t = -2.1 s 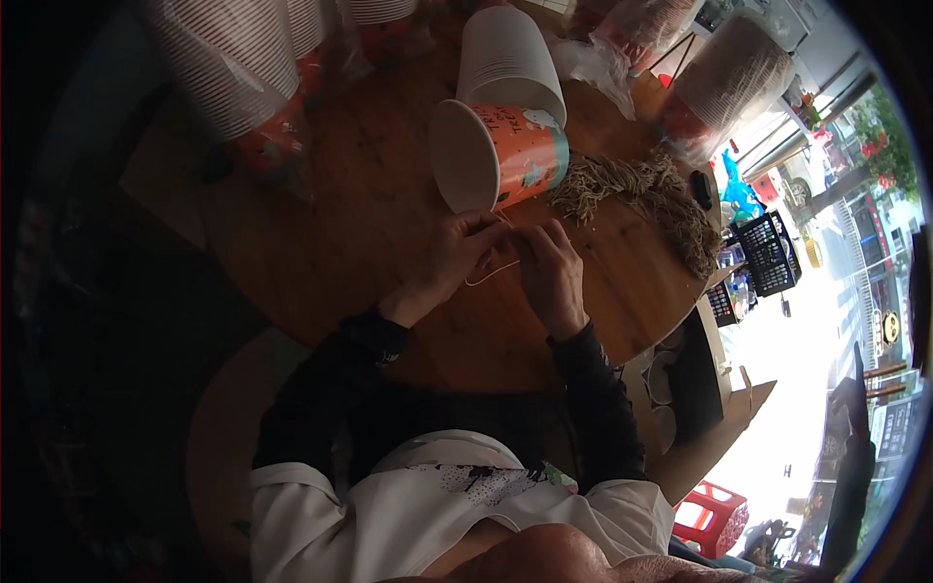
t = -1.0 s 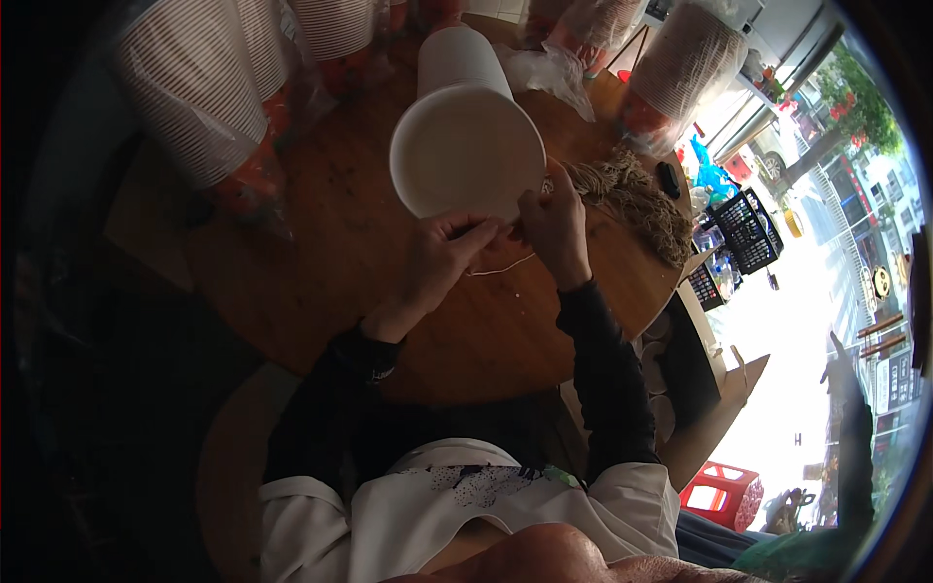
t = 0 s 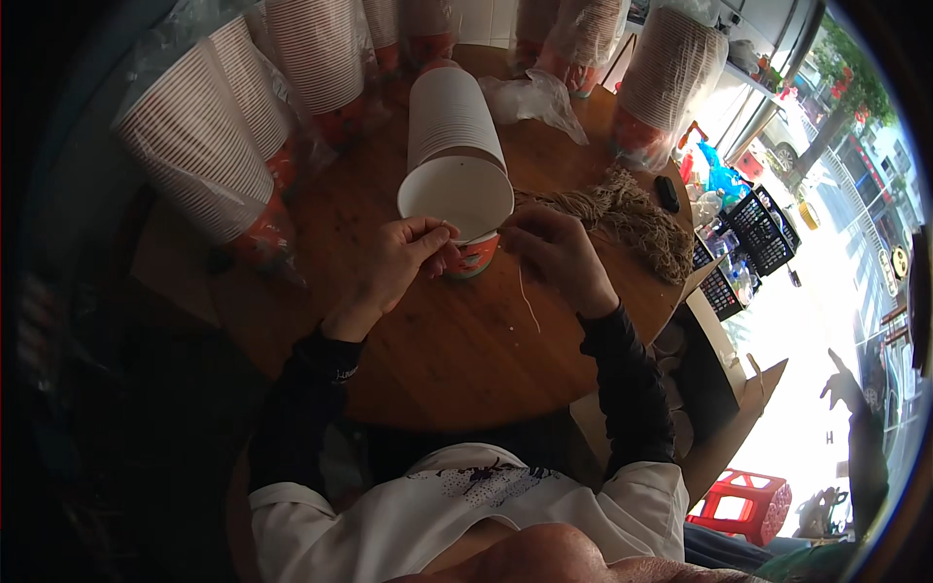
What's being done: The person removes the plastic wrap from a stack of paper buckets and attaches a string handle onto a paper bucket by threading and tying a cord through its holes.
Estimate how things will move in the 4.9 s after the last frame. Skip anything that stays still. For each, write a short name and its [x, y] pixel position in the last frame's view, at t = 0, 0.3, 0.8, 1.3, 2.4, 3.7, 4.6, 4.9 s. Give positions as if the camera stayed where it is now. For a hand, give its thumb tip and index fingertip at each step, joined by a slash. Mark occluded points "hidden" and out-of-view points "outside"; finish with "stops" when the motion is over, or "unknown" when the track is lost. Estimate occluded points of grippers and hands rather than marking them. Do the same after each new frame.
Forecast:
orange printed paper bucket: [458, 208] [461, 217] [472, 218] [473, 215] [488, 236] [514, 224] [505, 251] [511, 249]
piece of twine cord: [516, 262] [475, 210] [468, 199] [478, 198] [464, 224] [476, 250] [465, 245] [475, 241]
left hand: [444, 229]/[457, 238] [460, 205]/[460, 205] [473, 214]/[475, 219] [461, 214]/[470, 226] [457, 238]/[470, 247] [456, 244]/[461, 244] [463, 248]/[472, 252] [469, 246]/[476, 247]
right hand: [509, 233]/[503, 232] [493, 197]/[490, 192] [474, 177]/[471, 166] [494, 167]/[492, 159] [502, 199]/[501, 193] [494, 248]/[490, 243] [485, 258]/[475, 254] [487, 251]/[481, 248]

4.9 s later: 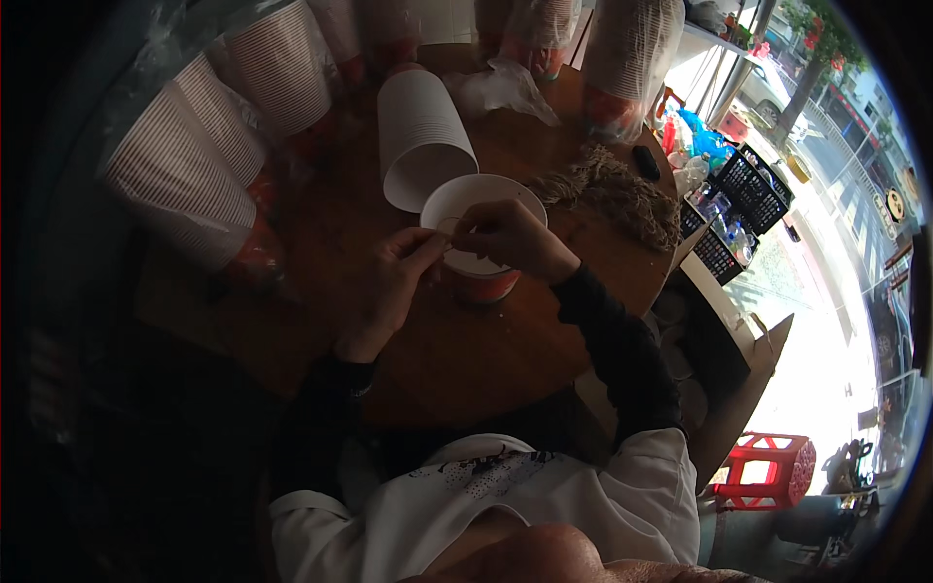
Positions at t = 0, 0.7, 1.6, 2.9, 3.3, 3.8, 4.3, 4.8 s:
orange printed paper bucket: [484, 236] [474, 245] [485, 247] [476, 241] [469, 249] [476, 238] [475, 245] [473, 249]
piece of twine cord: [448, 233] [462, 225] [477, 246] [448, 257] [443, 246] [442, 245] [437, 233] [441, 255]
left hand: [442, 239]/[450, 239] [450, 253]/[455, 254] [456, 262]/[460, 262] [440, 253]/[445, 252] [440, 251]/[446, 252] [437, 251]/[445, 248] [431, 252]/[443, 255] [429, 265]/[431, 258]
right hand: [460, 242]/[455, 239] [481, 204]/[475, 189] [524, 206]/[518, 195] [465, 265]/[466, 254] [482, 227]/[478, 209] [470, 264]/[453, 261] [451, 247]/[427, 221] [453, 241]/[449, 235]

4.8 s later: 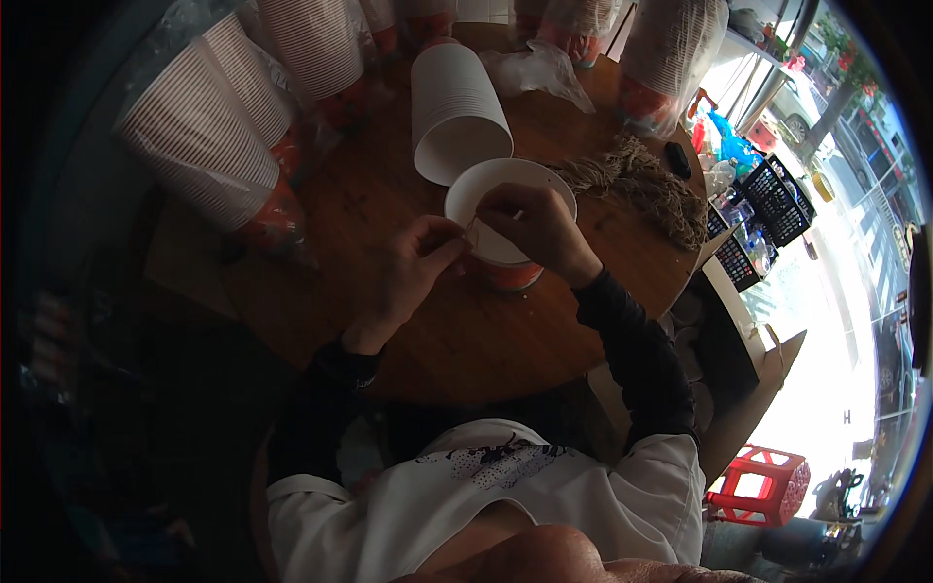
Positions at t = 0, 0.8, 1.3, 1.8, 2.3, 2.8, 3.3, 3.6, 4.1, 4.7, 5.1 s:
piece of twine cord: [474, 229] [477, 237] [480, 226] [475, 229] [480, 219] [490, 219] [485, 221] [482, 223] [476, 226] [472, 229] [458, 218]
left hand: [461, 238]/[462, 231] [463, 230]/[464, 226] [475, 232]/[481, 234] [465, 232]/[464, 232] [475, 233]/[488, 236] [479, 232]/[487, 233] [472, 232]/[478, 230] [475, 237]/[477, 232] [460, 231]/[465, 230] [467, 234]/[469, 235] [447, 223]/[453, 223]
right hand: [488, 215]/[484, 209] [491, 233]/[488, 228] [493, 218]/[485, 214] [492, 230]/[482, 223] [494, 208]/[488, 200] [503, 212]/[499, 205] [506, 214]/[499, 207] [499, 211]/[492, 203] [497, 218]/[485, 209] [488, 218]/[475, 209] [485, 225]/[478, 216]

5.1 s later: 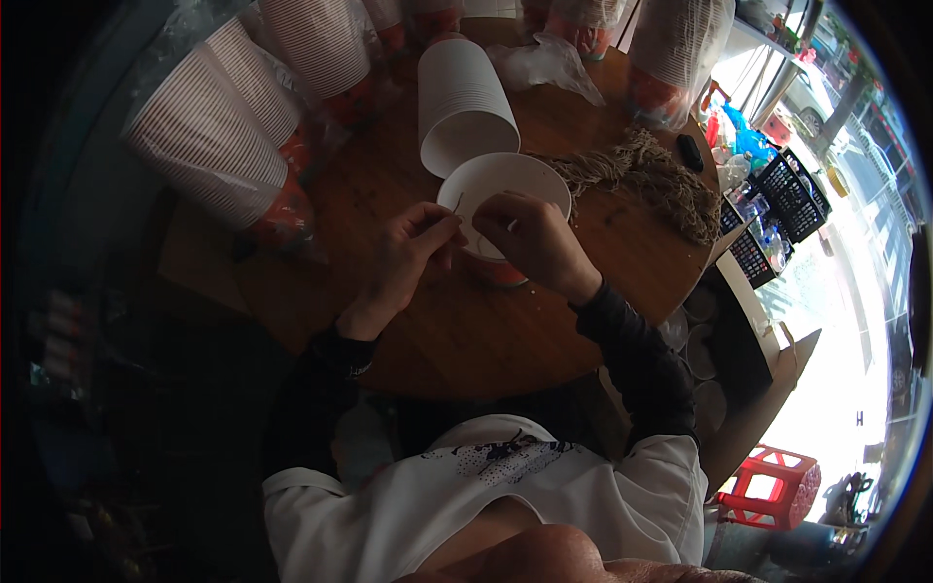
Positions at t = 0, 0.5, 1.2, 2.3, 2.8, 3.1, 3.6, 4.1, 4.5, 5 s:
orange printed paper bucket: [501, 216] [501, 217] [501, 203] [501, 215] [503, 209] [503, 198] [508, 187] [520, 187] stops
left hand: [451, 219]/[457, 218] [453, 222]/[460, 223] [449, 217]/[455, 218] [451, 222]/[461, 222] [438, 217]/[448, 216] [448, 211]/[454, 212] [452, 199]/[455, 196] [467, 214]/[461, 197] [465, 217]/[463, 197] [466, 223]/[462, 203]
right hand: [488, 220]/[482, 211] [479, 215]/[471, 202] [475, 242]/[458, 214] [467, 216]/[464, 206] [471, 219]/[469, 202] [477, 220]/[470, 208] [481, 219]/[476, 200] [483, 224]/[482, 202] [484, 214]/[484, 196] [486, 214]/[485, 192]

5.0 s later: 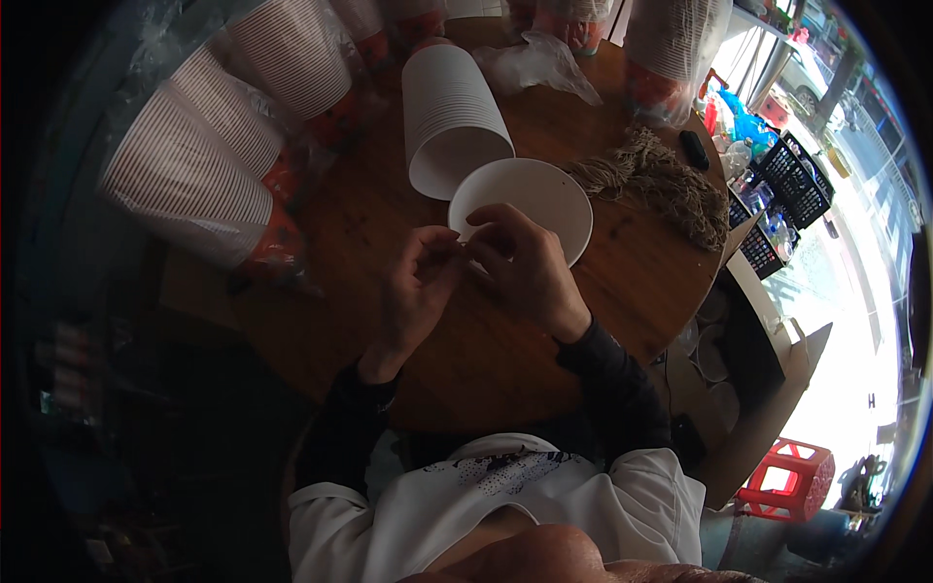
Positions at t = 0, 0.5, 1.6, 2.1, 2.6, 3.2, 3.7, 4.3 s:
right hand: [481, 247]/[478, 223] [478, 265]/[477, 233] [475, 265]/[470, 235] [473, 252]/[470, 230] [483, 247]/[483, 220] [483, 254]/[481, 219] [479, 258]/[477, 208] [477, 278]/[467, 227]

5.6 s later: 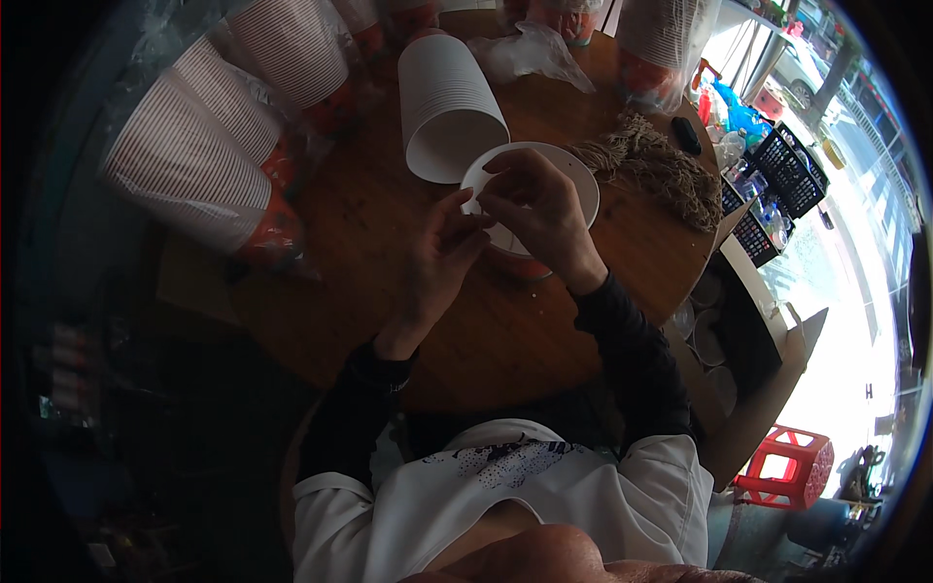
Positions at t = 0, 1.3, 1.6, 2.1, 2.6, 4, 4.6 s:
orange printed paper bucket: [526, 210] [525, 217] [518, 220] [518, 223] [522, 226] [482, 255] [523, 214]
piece of twine cord: [480, 213] [483, 204] [486, 223] [489, 218] [505, 214] [536, 292] [539, 237]
left hand: [481, 231]/[470, 190] [470, 228]/[453, 179] [469, 233]/[462, 192] [483, 231]/[488, 226] [488, 235]/[488, 232] [512, 319]/[520, 311] [528, 252]/[527, 234]
right hand: [488, 202]/[489, 170] [492, 187]/[480, 196] [498, 212]/[503, 220] [503, 206]/[500, 195] [516, 188]/[504, 176] [593, 226]/[578, 220] [582, 199]/[574, 189]

